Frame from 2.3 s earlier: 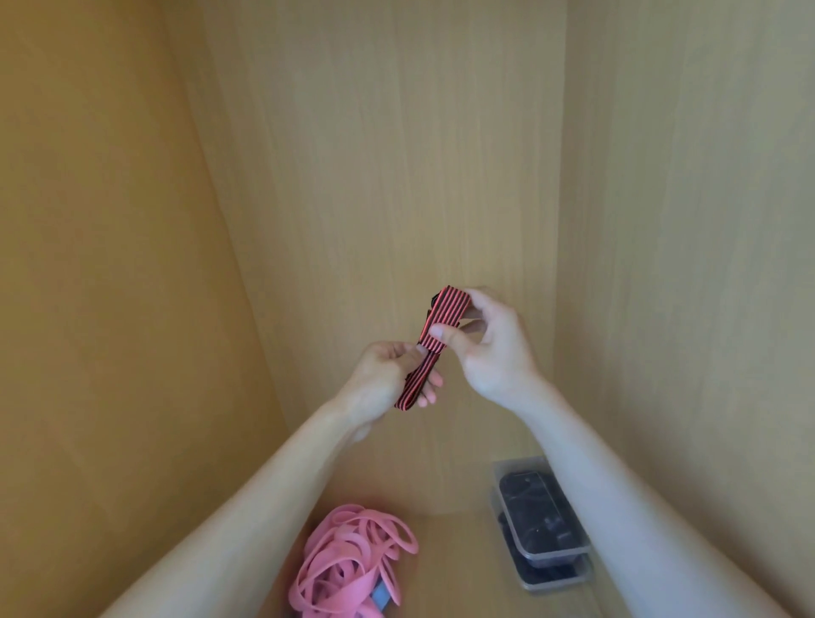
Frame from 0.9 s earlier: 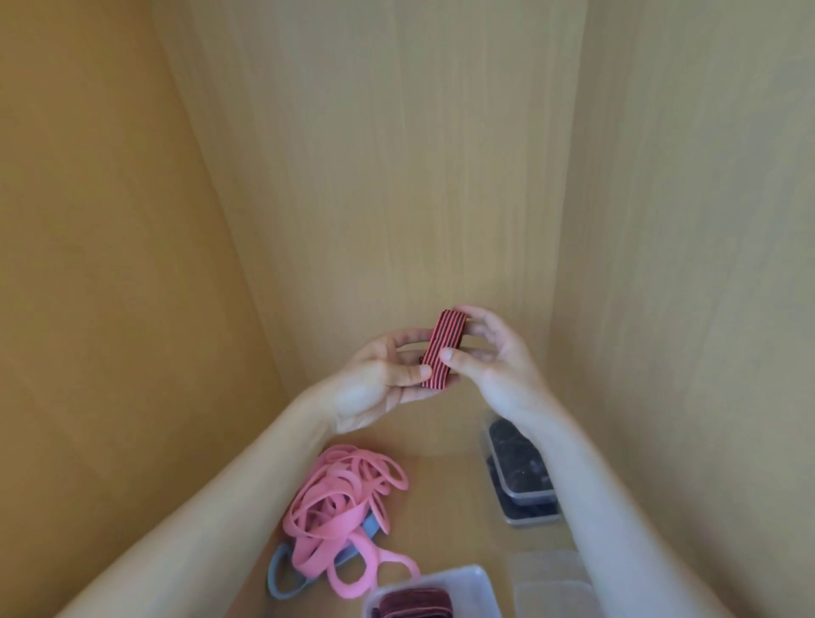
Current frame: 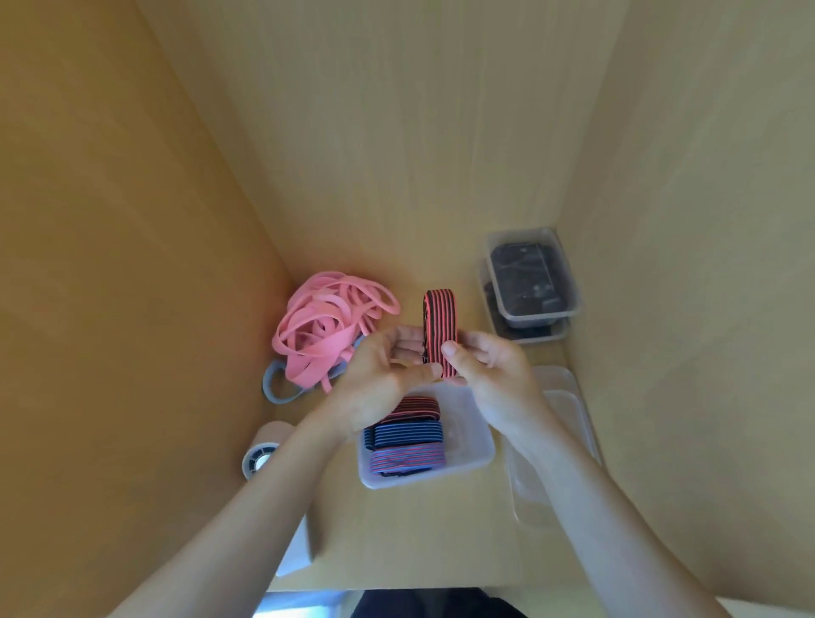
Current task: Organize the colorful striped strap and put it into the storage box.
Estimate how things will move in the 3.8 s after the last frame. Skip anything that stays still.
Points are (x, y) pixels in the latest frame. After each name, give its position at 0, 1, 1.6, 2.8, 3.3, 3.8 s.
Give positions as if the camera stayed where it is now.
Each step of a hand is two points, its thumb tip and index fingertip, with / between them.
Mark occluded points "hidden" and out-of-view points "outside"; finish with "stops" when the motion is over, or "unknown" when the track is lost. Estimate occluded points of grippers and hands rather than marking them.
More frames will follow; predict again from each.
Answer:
red and black striped strap: (441, 331) (445, 420) (446, 421) (450, 425) stops
clear plastic lid: (556, 452) (556, 452) (556, 452) (556, 452) (556, 452) (542, 443)
left hand: (439, 373)/(432, 344) (407, 441)/(418, 408) (408, 441)/(417, 414) (409, 442)/(423, 410) (409, 441)/(422, 406) (415, 441)/(424, 405)
right hand: (444, 350)/(437, 338) (451, 419)/(470, 419) (451, 422)/(468, 428) (464, 437)/(451, 412) (510, 474)/(502, 448) (512, 493)/(525, 495)

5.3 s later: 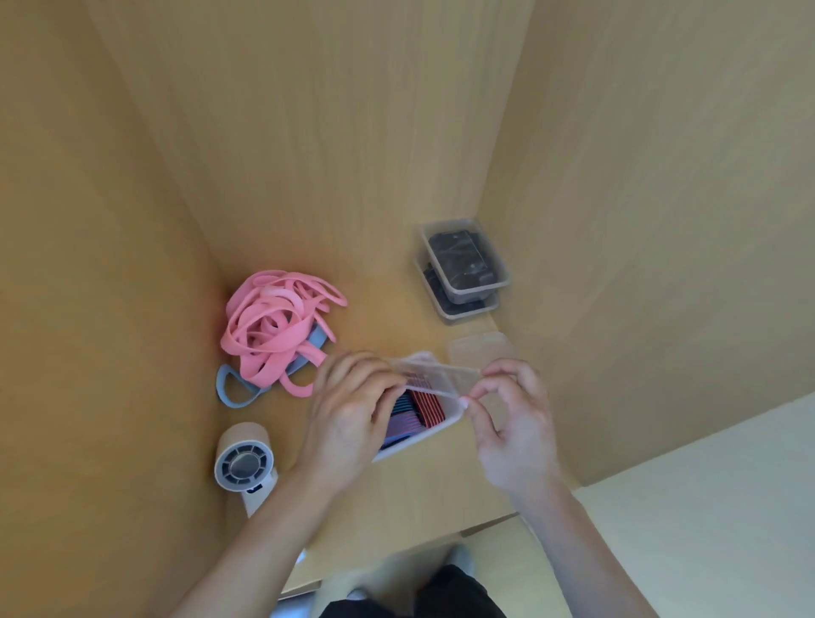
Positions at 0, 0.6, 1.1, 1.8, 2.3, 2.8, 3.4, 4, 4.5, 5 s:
clear storage box with striped straps: (407, 413) (407, 413) (407, 413) (407, 413) (407, 413) (407, 413) (407, 413) (388, 406) (393, 405) (394, 402)
clear plastic lid: (430, 377) (409, 388) (395, 399) (399, 396) (403, 392) (408, 390) (417, 391) (392, 395) stops
left hand: (396, 381)/(396, 383) (362, 382)/(367, 368) (334, 397)/(333, 380) (342, 394)/(347, 380) (392, 402)/(365, 364) (395, 399)/(369, 362) (410, 411)/(370, 364) (404, 443)/(363, 369) (401, 444)/(376, 367) (393, 441)/(367, 367)
right hand: (467, 396)/(472, 397) (462, 350)/(466, 355) (430, 357)/(426, 350) (438, 358)/(427, 348) (416, 379)/(401, 345) (413, 380)/(404, 354) (415, 380)/(406, 351) (393, 454)/(383, 368) (398, 449)/(387, 372) (399, 443)/(395, 372)

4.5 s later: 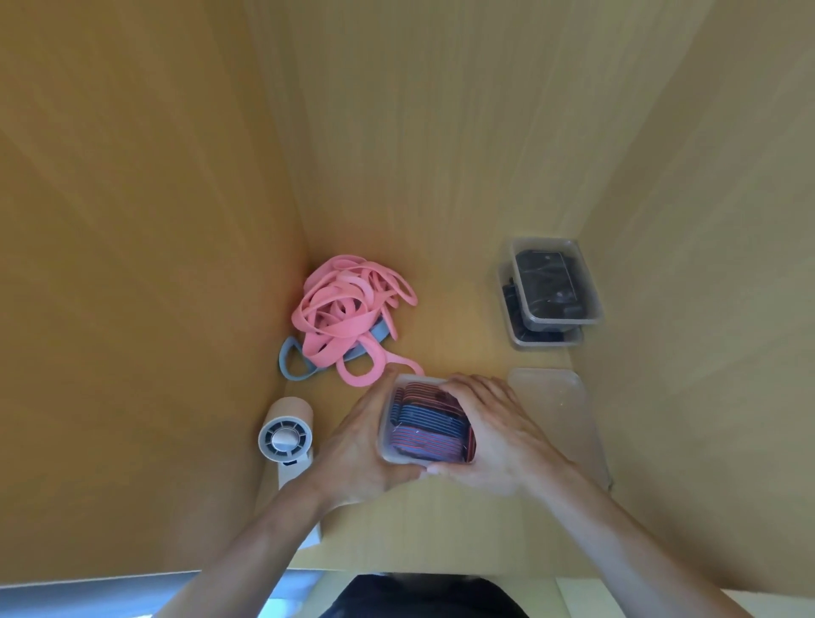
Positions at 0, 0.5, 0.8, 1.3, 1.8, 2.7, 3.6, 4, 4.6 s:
red and black striped strap: (470, 440) (473, 434) (472, 432) (474, 428) (478, 421) (496, 396) (487, 372) (488, 356) (524, 350)
clear storage box with striped straps: (436, 422) (437, 418) (437, 416) (438, 412) (439, 407) (453, 367) (448, 343) (450, 335) (509, 320)
clear plastic lid: (436, 419) (437, 416) (437, 414) (438, 409) (439, 404) (453, 355) (449, 336) (450, 331) (510, 316)
left hand: (434, 465)/(426, 380) (427, 460)/(418, 377) (425, 457)/(419, 379) (424, 453)/(420, 372) (425, 452)/(419, 368) (438, 370)/(437, 323) (428, 339)/(425, 288) (425, 334)/(423, 285) (412, 331)/(412, 300)
right hand: (430, 469)/(438, 385) (432, 463)/(446, 387) (433, 463)/(447, 393) (437, 460)/(453, 392) (440, 453)/(456, 387) (450, 396)/(458, 332) (473, 333)/(469, 309) (515, 345)/(495, 334) (547, 362)/(548, 343)

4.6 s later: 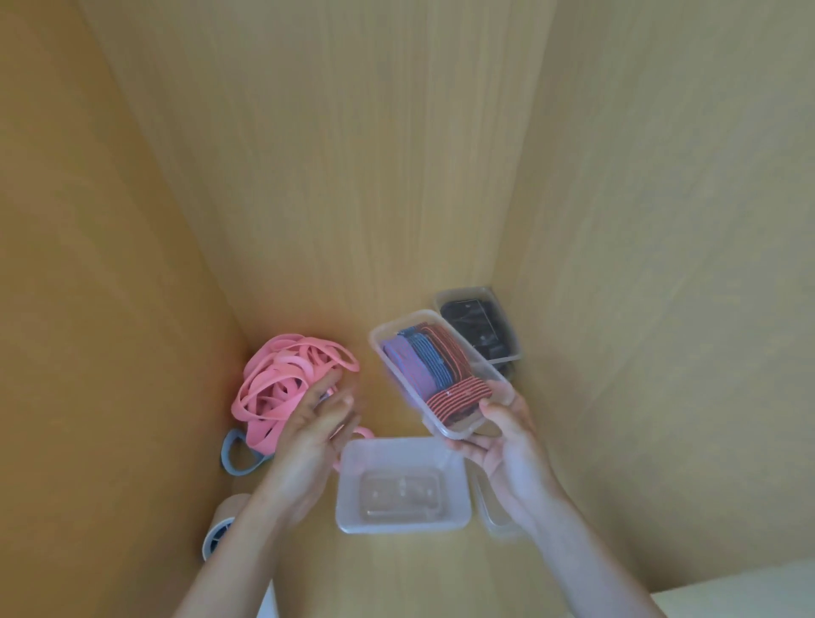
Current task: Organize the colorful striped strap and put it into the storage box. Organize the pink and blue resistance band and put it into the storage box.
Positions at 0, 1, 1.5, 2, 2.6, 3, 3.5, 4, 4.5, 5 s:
red and black striped strap: (458, 399) (486, 324) (479, 322) stops
clear storage box with striped straps: (441, 372) (481, 307) (473, 304) stops
clear plastic lid: (441, 368) (482, 302) (474, 300) stops
pink resistance band: hidden hidden hidden hidden (314, 441) (320, 436) (291, 365) (289, 295) (323, 260) (352, 285)
left hand: (350, 402)/(347, 371) (343, 434)/(352, 414) (332, 435)/(340, 425) (309, 459)/(315, 446) (269, 497)/(286, 477) (267, 499)/(283, 475) (272, 469)/(287, 447) (295, 420)/(302, 395) (318, 415)/(324, 414) (340, 478)/(339, 479)
right hand: (479, 406)/(477, 388) (478, 331)/(501, 327) (508, 382)/(520, 371) (396, 427)/(386, 417) (342, 438)/(319, 435) (340, 451)/(327, 435) (308, 358)/(305, 352) (326, 228)/(326, 240) (384, 137)/(387, 173) (393, 189)/(396, 223)

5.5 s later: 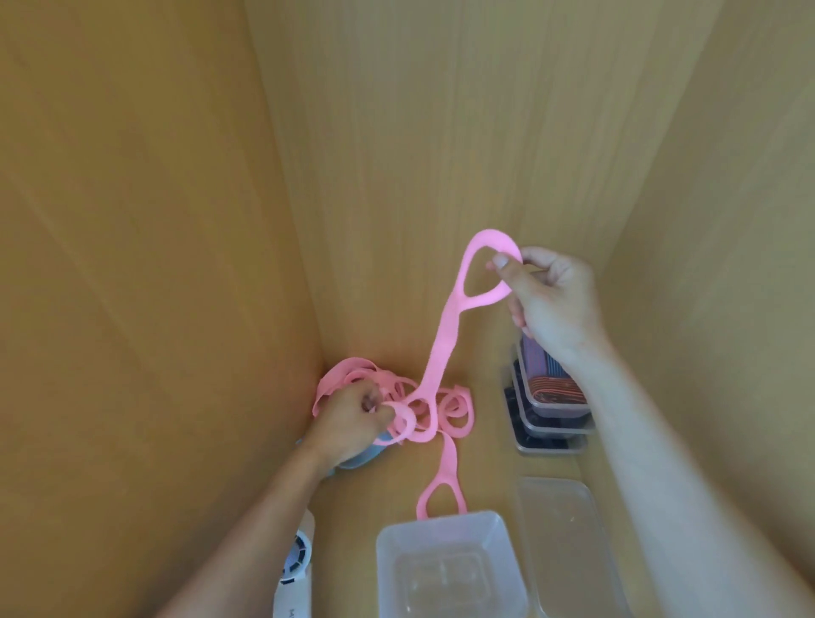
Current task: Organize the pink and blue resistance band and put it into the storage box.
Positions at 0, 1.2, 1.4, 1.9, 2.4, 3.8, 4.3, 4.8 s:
pink resistance band: (446, 338) (458, 334) (444, 336) (498, 327) (507, 332) (516, 340) (510, 348) (524, 333)
pink resistance band: (395, 420) (447, 345) (439, 343) (488, 329) (500, 334) (511, 342) (504, 351) (514, 335)
pink resistance band: (448, 455) (448, 455) (448, 455) (448, 455) (449, 457) (439, 407) (474, 356) (450, 344)
left hand: (388, 412)/(375, 416) (455, 222)/(459, 233) (456, 220)/(457, 223) (432, 245)/(436, 239) (415, 479)/(436, 489) (435, 364)/(442, 367) (479, 265)/(490, 266) (491, 197)/(502, 209)
right hand: (499, 254)/(488, 270) (517, 211)/(485, 235) (492, 232)/(486, 225) (507, 217)/(505, 213) (537, 214)/(533, 210) (536, 237)/(534, 227) (537, 234)/(540, 219) (555, 213)/(550, 196)

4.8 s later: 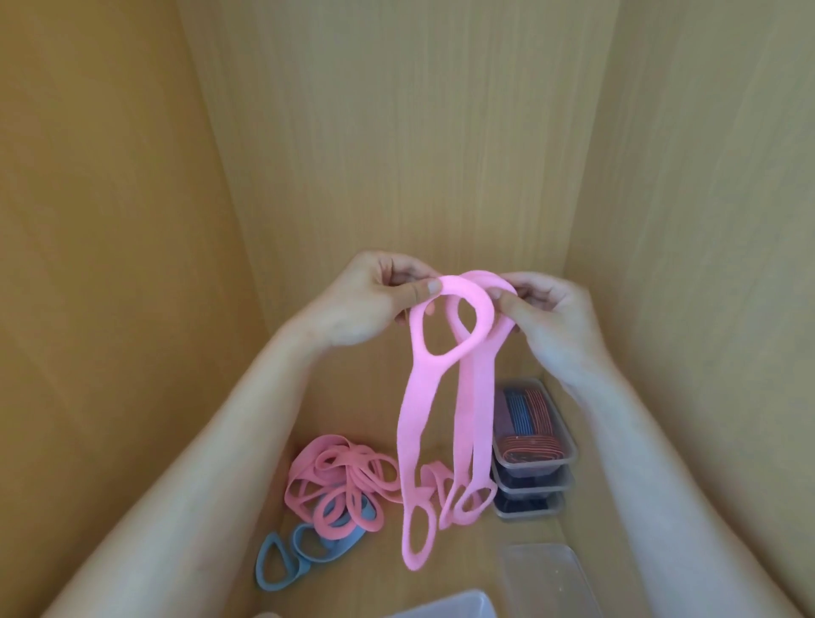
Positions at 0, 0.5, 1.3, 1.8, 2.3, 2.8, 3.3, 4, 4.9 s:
pink resistance band: (478, 401) (475, 404) (478, 406) (469, 394) (479, 405) (466, 396) (487, 404) (482, 380) (434, 380)
pink resistance band: (470, 404) (471, 407) (475, 407) (466, 396) (475, 405) (464, 396) (484, 404) (480, 380) (433, 380)
pink resistance band: (413, 418) (441, 416) (467, 409) (463, 395) (469, 404) (460, 397) (484, 403) (481, 374) (424, 372)
left hand: (433, 285)/(444, 294) (448, 285)/(457, 291) (451, 287)/(455, 288) (449, 277)/(450, 278) (455, 291)/(447, 276) (449, 287)/(441, 270) (469, 326)/(447, 302) (488, 422)/(507, 406) (432, 350)/(451, 353)
right hand: (490, 293)/(483, 281) (485, 299)/(480, 280) (495, 284)/(487, 284) (493, 289)/(483, 278) (494, 289)/(486, 281) (487, 297)/(483, 283) (484, 284)/(483, 273) (506, 265)/(499, 255) (486, 318)/(477, 294)

